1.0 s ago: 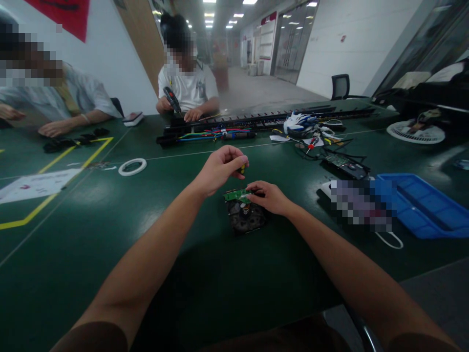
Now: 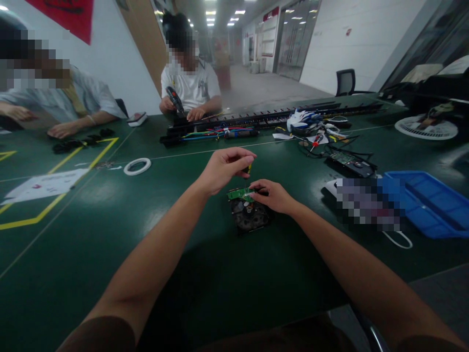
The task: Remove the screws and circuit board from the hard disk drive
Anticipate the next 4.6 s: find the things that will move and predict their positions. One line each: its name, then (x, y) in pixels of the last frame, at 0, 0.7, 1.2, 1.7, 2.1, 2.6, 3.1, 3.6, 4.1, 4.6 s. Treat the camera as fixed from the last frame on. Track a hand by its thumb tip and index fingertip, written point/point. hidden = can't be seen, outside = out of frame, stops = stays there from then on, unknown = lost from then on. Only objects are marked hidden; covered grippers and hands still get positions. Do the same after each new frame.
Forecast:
left hand: (254, 159)/(255, 156) (253, 157)/(254, 155) (248, 154)/(250, 154) (252, 157)/(252, 156) (246, 154)/(248, 153) (249, 156)/(254, 154) (252, 156)/(254, 155) (248, 155)/(253, 155) (254, 160)/(254, 157) (246, 155)/(252, 155)

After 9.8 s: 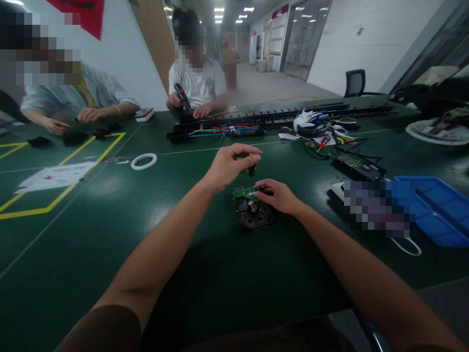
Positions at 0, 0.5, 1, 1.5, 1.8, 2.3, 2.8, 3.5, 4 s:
left hand: (261, 157)/(262, 154) (259, 155)/(259, 151) (260, 159)/(260, 152) (258, 158)/(262, 153) (262, 161)/(264, 153) (260, 160)/(265, 153) (264, 160)/(264, 157) (253, 152)/(259, 153) (257, 151)/(260, 155)

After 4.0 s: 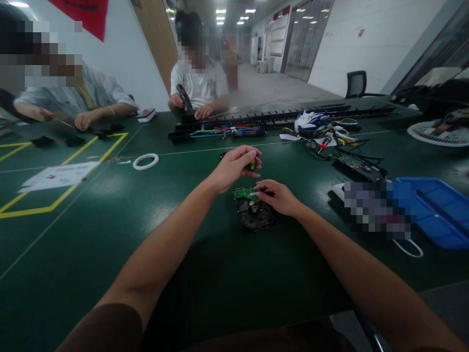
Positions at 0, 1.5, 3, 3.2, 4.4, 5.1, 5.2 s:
left hand: (257, 152)/(261, 156) (257, 149)/(259, 154) (252, 155)/(258, 150) (252, 154)/(257, 149) (253, 157)/(252, 148) (249, 156)/(251, 148) (247, 156)/(251, 147)
right hand: (258, 194)/(254, 189) (260, 231)/(250, 192) stops

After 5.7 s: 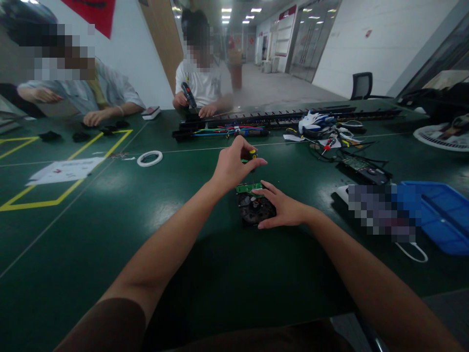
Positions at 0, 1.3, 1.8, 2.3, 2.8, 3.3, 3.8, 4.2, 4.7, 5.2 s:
left hand: (263, 160)/(251, 151) (260, 165)/(261, 147) (259, 166)/(264, 147) (257, 163)/(262, 146) (260, 162)/(258, 149) (254, 159)/(261, 144) (250, 157)/(259, 145) (254, 158)/(261, 146) (257, 157)/(256, 150) (257, 157)/(257, 149)

